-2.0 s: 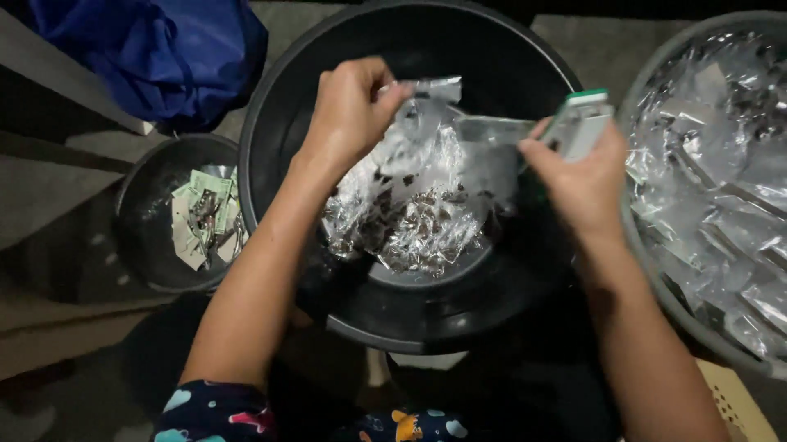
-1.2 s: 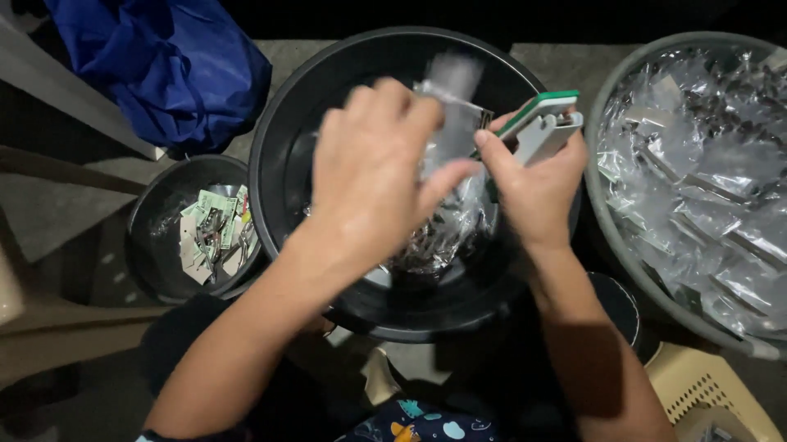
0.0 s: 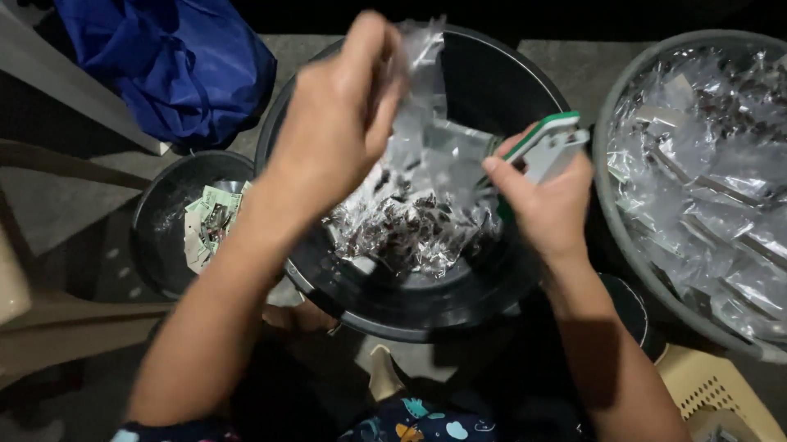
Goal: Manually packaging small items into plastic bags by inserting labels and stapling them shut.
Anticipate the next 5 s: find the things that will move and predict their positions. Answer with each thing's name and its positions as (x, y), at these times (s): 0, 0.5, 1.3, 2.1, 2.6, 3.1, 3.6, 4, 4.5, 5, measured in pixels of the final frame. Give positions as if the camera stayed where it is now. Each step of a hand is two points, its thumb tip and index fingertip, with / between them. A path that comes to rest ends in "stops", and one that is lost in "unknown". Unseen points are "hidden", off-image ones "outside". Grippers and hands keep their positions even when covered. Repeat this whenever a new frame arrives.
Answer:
green and white stapler: (541, 150) (525, 155) (553, 131) (523, 137) (511, 74) (499, 85) (498, 95) (502, 98) (539, 102) (517, 156)
label card with stapled plastic packets: (461, 160) (436, 168) (457, 177) (447, 185) (447, 188) (449, 190) (440, 185) (447, 190) (445, 180) (444, 182)
small filled clear plastic bag: (416, 80) (417, 88) (481, 134) (454, 160) (447, 182) (449, 188) (440, 185) (447, 190) (445, 180) (444, 182)
left hand: (396, 85)/(388, 63) (395, 61)/(399, 55) (483, 137)/(485, 94) (442, 157)/(446, 147) (442, 163)/(444, 146) (446, 167)/(437, 149) (432, 161)/(414, 158) (438, 169)/(420, 167) (432, 169)/(414, 163) (446, 168)/(417, 148)
right hand: (490, 160)/(509, 153) (467, 164)/(487, 156) (486, 143)/(520, 123) (466, 151)/(489, 131) (479, 47)/(497, 85) (472, 58)/(489, 98) (479, 75)/(485, 104) (491, 70)/(495, 104) (515, 77)/(501, 95) (470, 172)/(494, 154)

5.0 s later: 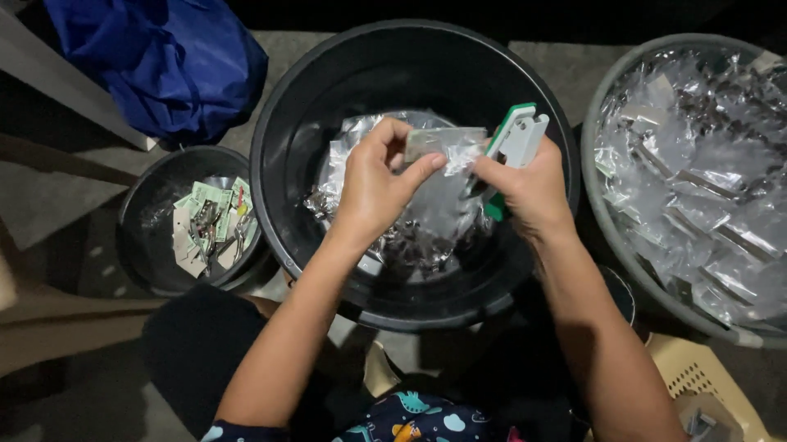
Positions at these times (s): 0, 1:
green and white stapler: (513, 147) (515, 186)
label card with stapled plastic packets: (443, 172) (458, 180)
small filled clear plastic bag: (443, 172) (450, 156)
left hand: (445, 157)/(417, 139) (458, 208)/(457, 115)
right hand: (468, 163)/(491, 145) (486, 196)/(487, 182)

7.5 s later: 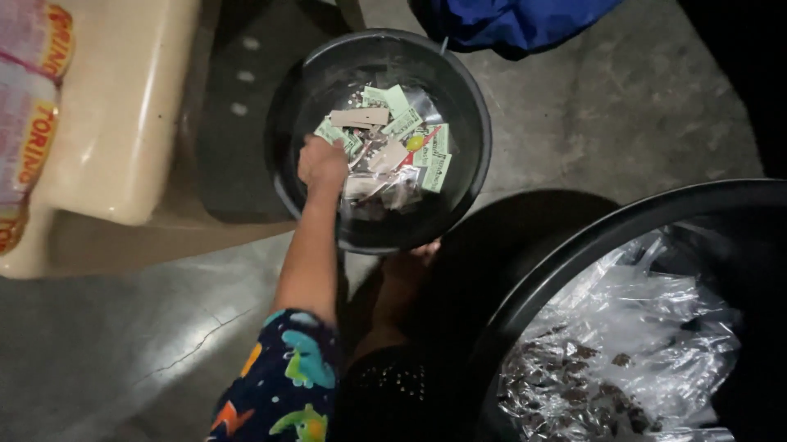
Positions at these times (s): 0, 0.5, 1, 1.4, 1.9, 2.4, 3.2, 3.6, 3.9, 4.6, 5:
bunch of green paper labels: (334, 135) (315, 107) (684, 367) (516, 396) (533, 427) stops
green printed label card: hidden hidden hidden hidden (637, 421) outside outside outside outside outside outside
left hand: (341, 144)/(318, 145) (309, 116)/(302, 112) (651, 359)/(676, 315) (517, 368)/(516, 365) (717, 416)/(672, 427) outside/(747, 440) outside (664, 340)/(668, 332) (648, 285)/(648, 253) outside outside

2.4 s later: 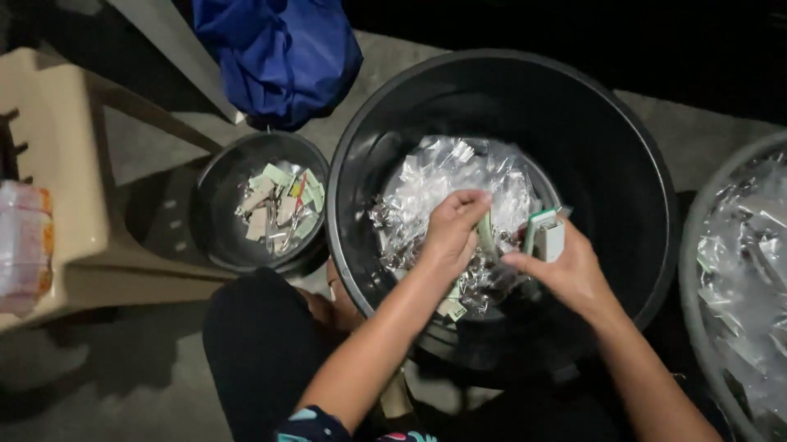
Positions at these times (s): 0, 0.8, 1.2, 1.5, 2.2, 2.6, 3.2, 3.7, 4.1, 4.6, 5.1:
green and white stapler: (545, 236) (590, 239) (730, 258) (729, 262) (632, 210) (646, 193) (631, 234) (625, 225) (666, 213) (660, 189) (691, 202)
green printed label card: (486, 233) (531, 250) (632, 241) (649, 234) (559, 193) (551, 179) (514, 221) (543, 224) (543, 231) (553, 186) (609, 186)
small filled clear plastic bag: hidden hidden hidden hidden (484, 127) (531, 166) (526, 233) (523, 258) (533, 262) (536, 231) (577, 213)
left hand: (492, 196)/(484, 192) (519, 239)/(521, 236) (454, 188)/(459, 184) (456, 174)/(445, 158) (488, 116)/(479, 117) (522, 208)/(504, 189) (554, 228)/(553, 185) (524, 234)/(538, 214) (534, 242)/(527, 229) (552, 199)/(563, 189) (407, 197)/(404, 195)
right hand: (497, 265)/(525, 237) (554, 254)/(580, 248) (663, 251)/(697, 239) (681, 244)/(711, 233) (587, 207)/(610, 198) (572, 193)/(606, 185) (556, 236)/(590, 223) (581, 226)/(608, 194) (659, 183)/(639, 185) (608, 181)/(608, 176) (630, 193)/(677, 189)

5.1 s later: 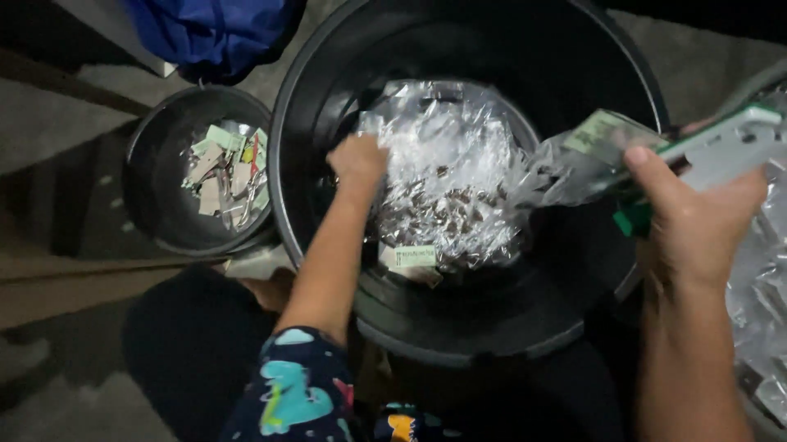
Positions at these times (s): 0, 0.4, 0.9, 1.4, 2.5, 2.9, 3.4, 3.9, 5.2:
green and white stapler: (707, 153) (668, 157) (562, 145) (553, 183) (655, 169) (574, 137) (718, 144) (701, 155) (683, 205)
green printed label card: (609, 135) (577, 146) (490, 139) (478, 206) (491, 197) (495, 188) (622, 115) (618, 122) (574, 214)
small filled clear plastic bag: (568, 169) (552, 176) (481, 182) (480, 255) (483, 239) (486, 234) (570, 147) (561, 153) (533, 278)
small filled clear plastic bag: hidden hidden (470, 113) (475, 146) (483, 234) (486, 230) (577, 140) (568, 148) (533, 278)
left hand: (376, 150)/(372, 148) (386, 127)/(383, 122) (463, 133)/(444, 138) (471, 190)/(459, 185) (473, 204)/(469, 200) (489, 200)/(483, 189) (505, 63)/(508, 60) (394, 120)/(393, 126) (570, 237)/(600, 228)
right hand: (634, 144)/(691, 136) (600, 154)/(643, 146) (520, 149)/(556, 144) (497, 199)/(540, 188) (605, 137)/(596, 139) (547, 109)/(550, 136) (641, 132)/(706, 116) (633, 144)/(684, 137) (568, 206)/(622, 184)

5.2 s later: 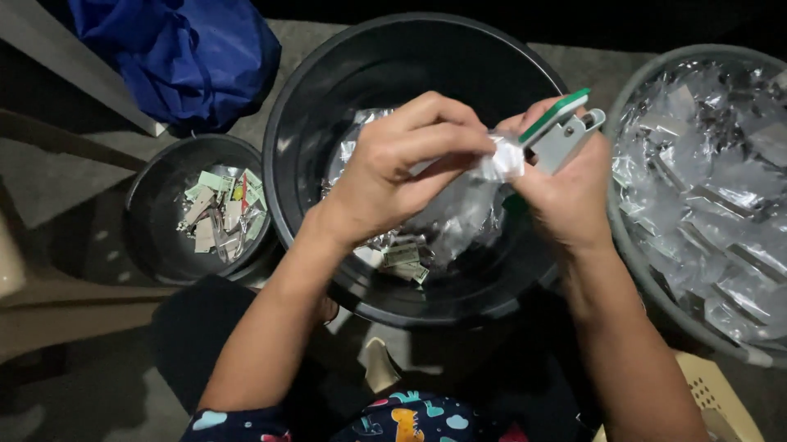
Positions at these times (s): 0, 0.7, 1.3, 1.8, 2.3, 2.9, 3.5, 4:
green and white stapler: (556, 135) (537, 140) (577, 118) (531, 103) (511, 127) (553, 136) (551, 171) (506, 188)
green printed label card: (486, 150) (468, 156) (460, 151) (464, 159) (467, 177) (485, 178) (488, 161) (474, 176)
small filled clear plastic bag: (470, 203) (457, 199) (458, 189) (458, 198) (469, 216) (477, 214) (475, 198) (467, 211)
small filled clear plastic bag: (470, 203) (457, 199) (458, 189) (458, 198) (469, 216) (477, 214) (475, 198) (467, 211)
small filled clear plastic bag: (486, 178) (466, 184) (458, 186) (458, 195) (469, 214) (478, 212) (475, 194) (467, 207)
left hand: (480, 158)/(494, 144) (456, 153)/(476, 150) (449, 158)/(451, 143) (453, 168)/(445, 163) (469, 186)/(458, 186) (472, 182)/(466, 182) (481, 178)/(463, 149) (449, 195)/(450, 179)
right hand: (487, 152)/(517, 130) (474, 157)/(505, 132) (549, 89)/(534, 99) (512, 80)/(521, 112) (492, 102)/(505, 139) (537, 113)/(539, 122) (508, 182)/(529, 167) (498, 193)/(507, 179)

